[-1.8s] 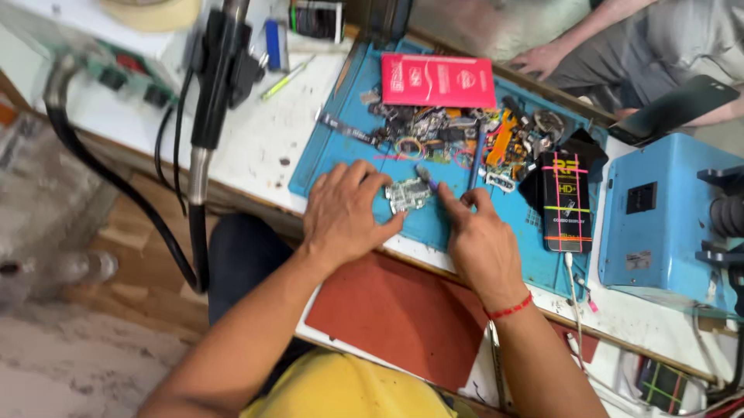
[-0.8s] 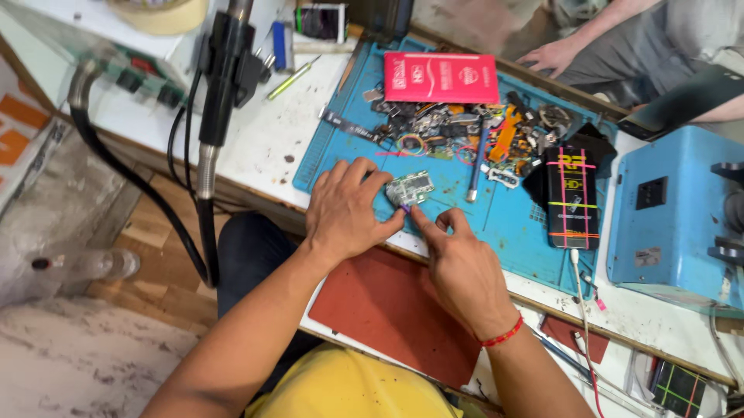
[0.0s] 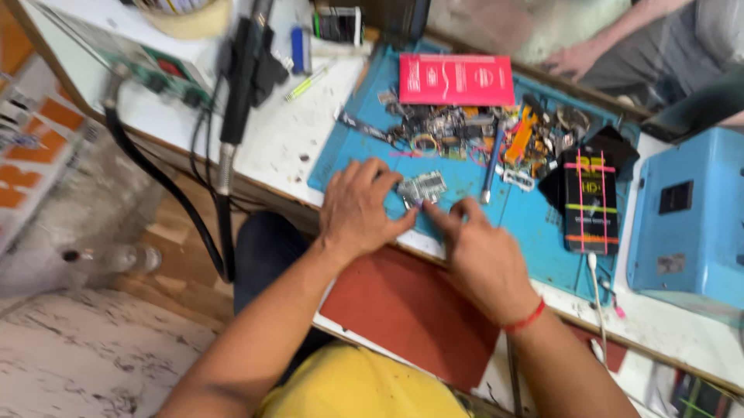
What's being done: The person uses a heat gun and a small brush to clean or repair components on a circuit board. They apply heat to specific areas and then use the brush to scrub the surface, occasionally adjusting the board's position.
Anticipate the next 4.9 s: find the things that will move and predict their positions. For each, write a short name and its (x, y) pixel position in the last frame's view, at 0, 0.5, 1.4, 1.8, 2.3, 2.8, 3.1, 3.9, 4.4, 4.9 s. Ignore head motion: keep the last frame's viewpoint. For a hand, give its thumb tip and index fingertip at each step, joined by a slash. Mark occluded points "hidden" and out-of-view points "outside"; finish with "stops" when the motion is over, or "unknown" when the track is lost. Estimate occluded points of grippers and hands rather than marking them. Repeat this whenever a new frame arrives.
purple and white toothbrush: (423, 206) (431, 202) (417, 207) (437, 186) (433, 209) (418, 211) (430, 191) (439, 201) (430, 198) (438, 190)
left hand: (413, 212)/(398, 181) (411, 208)/(398, 178) (408, 212)/(396, 179) (409, 210)/(395, 178) (409, 212)/(397, 177) (410, 215)/(398, 178) (411, 207)/(394, 178) (404, 209)/(385, 179) (404, 215)/(386, 184) (398, 215)/(384, 183)
right hand: (458, 239)/(434, 202) (461, 239)/(439, 202) (453, 238)/(425, 200) (464, 223)/(440, 188) (462, 234)/(436, 201) (459, 236)/(432, 199) (459, 227)/(434, 192) (460, 236)/(440, 198) (453, 233)/(430, 197) (459, 223)/(440, 183)

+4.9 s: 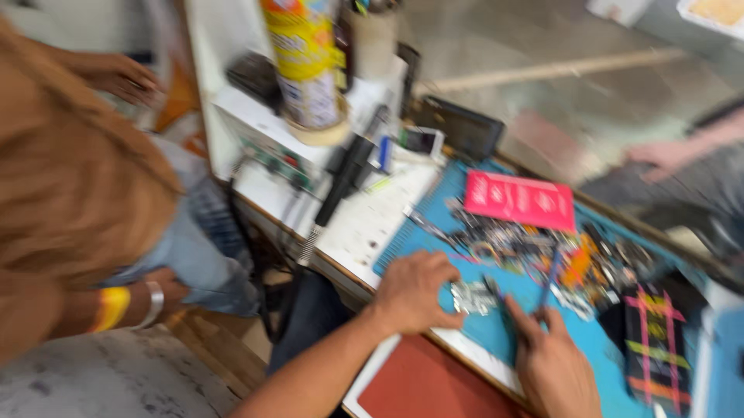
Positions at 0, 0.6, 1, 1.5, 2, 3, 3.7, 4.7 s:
small green and silver circuit board: (473, 297) (475, 279) (469, 273) (469, 273) (469, 273) (500, 297) stops
purple and white toothbrush: (503, 301) (485, 291) (488, 265) (511, 340) (520, 309) (495, 312) (498, 311) (520, 299)
left hand: (462, 318)/(454, 284) (464, 303)/(457, 272) (519, 399)/(519, 337) (572, 417)/(576, 345) (577, 411)/(576, 341) (487, 312)/(484, 273) (492, 310)/(492, 264) (489, 312)/(491, 267)
right hand: (521, 340)/(506, 295) (491, 334)/(472, 287) (513, 312)/(496, 271) (534, 385)/(514, 336) (543, 354)/(525, 315) (518, 370)/(501, 310) (515, 368)/(503, 308) (549, 360)/(531, 300)

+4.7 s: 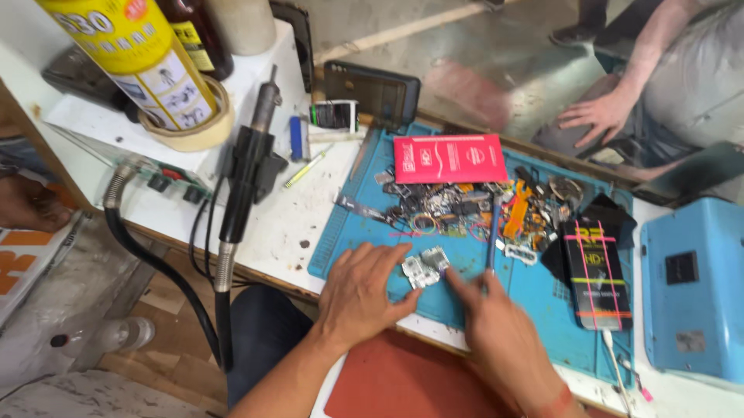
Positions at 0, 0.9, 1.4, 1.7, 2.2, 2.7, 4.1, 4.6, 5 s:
purple and white toothbrush: (444, 268) (429, 290) (426, 289) (442, 271) (442, 264) (446, 271) (446, 264) stops
left hand: (415, 294)/(406, 247) (421, 303)/(406, 264) (416, 298)/(402, 265) (416, 297)/(404, 269) (411, 302)/(403, 265) (418, 297)/(403, 263) (410, 303)/(410, 285) (407, 311)/(408, 294) (409, 307)/(408, 291)
right hand: (482, 320)/(454, 266) (458, 343)/(431, 282) (464, 329)/(430, 285) (479, 313)/(446, 267) (480, 297)/(450, 262) (475, 307)/(447, 263) (458, 299)/(444, 262) (472, 326)/(450, 276) (467, 315)/(441, 272)

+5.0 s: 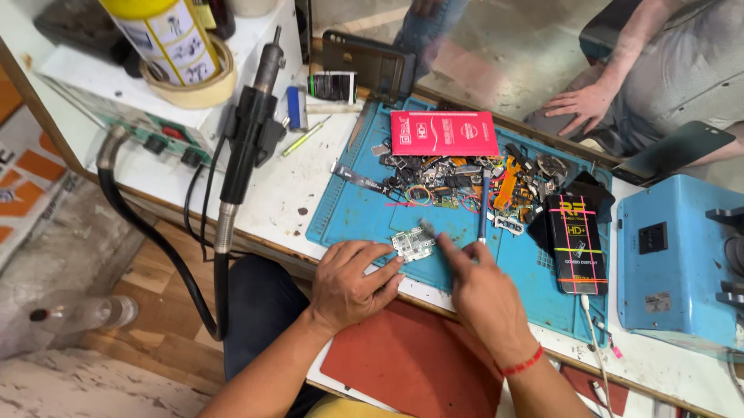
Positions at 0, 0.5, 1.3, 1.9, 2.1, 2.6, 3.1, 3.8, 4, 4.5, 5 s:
purple and white toothbrush: (438, 236) (437, 244) (416, 253) (431, 245) (422, 255) (424, 252) (424, 243) (421, 252) (410, 264) (422, 254) (442, 241)
left hand: (401, 276)/(401, 261) (407, 283)/(393, 247) (406, 267)/(392, 236) (404, 268)/(391, 235) (404, 267)/(389, 235) (404, 266)/(390, 233) (407, 263)/(390, 230) (406, 264)/(391, 232) stops

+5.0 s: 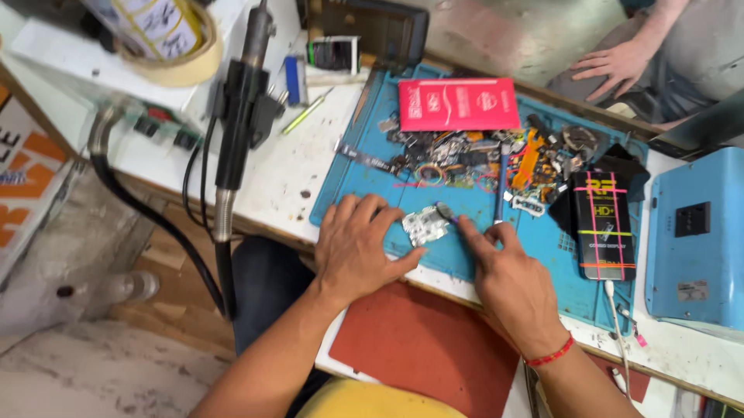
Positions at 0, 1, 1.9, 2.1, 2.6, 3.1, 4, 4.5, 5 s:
small green and silver circuit board: (425, 225) (412, 227) (415, 241) (414, 233) (421, 233) (423, 232) (426, 225) (424, 224) (421, 232)
purple and white toothbrush: (457, 221) (441, 220) (442, 226) (433, 235) (441, 228) (442, 221) (444, 217) (454, 208) (449, 219)
left hand: (419, 256)/(400, 219) (406, 275)/(407, 252) (413, 267)/(394, 231) (413, 256)/(393, 222) (416, 255)/(397, 224) stops
right hand: (484, 263)/(457, 225) (460, 267)/(443, 227) (467, 266)/(437, 236) (464, 273)/(433, 239) (471, 272)/(439, 240) (475, 261)/(440, 231) (486, 254)/(439, 222) (479, 258)/(446, 219) (475, 258)/(452, 219)

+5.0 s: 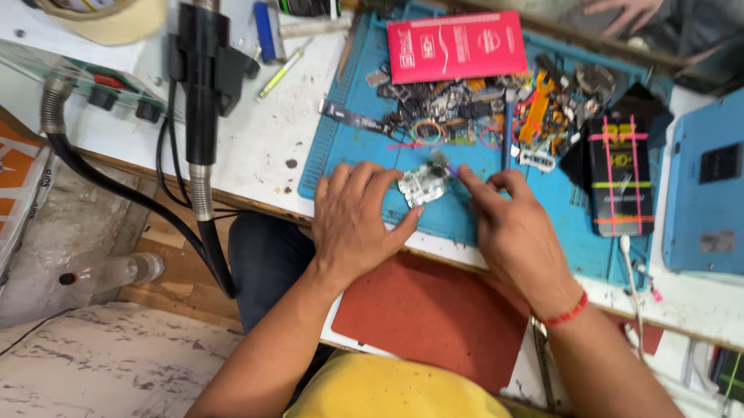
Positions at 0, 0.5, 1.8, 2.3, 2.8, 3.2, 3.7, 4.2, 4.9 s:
purple and white toothbrush: (455, 171) (395, 253) (389, 220) (389, 211) (382, 190) (382, 200) (389, 228) (375, 215) (382, 236)
left hand: (419, 210)/(400, 176) (400, 232)/(415, 252) (364, 241)/(376, 212) (370, 239)/(383, 206) (363, 238)/(380, 206) (364, 239)/(379, 206) (365, 266)/(377, 226) (349, 255)/(358, 219) (352, 260)/(364, 228)
right hand: (482, 212)/(457, 171) (438, 237)/(439, 181) (444, 194)/(434, 159) (444, 194)/(436, 159) (443, 195)/(433, 159) (442, 196)/(433, 157) (439, 197)/(428, 159) (438, 203)/(423, 167) (435, 201)/(425, 166)

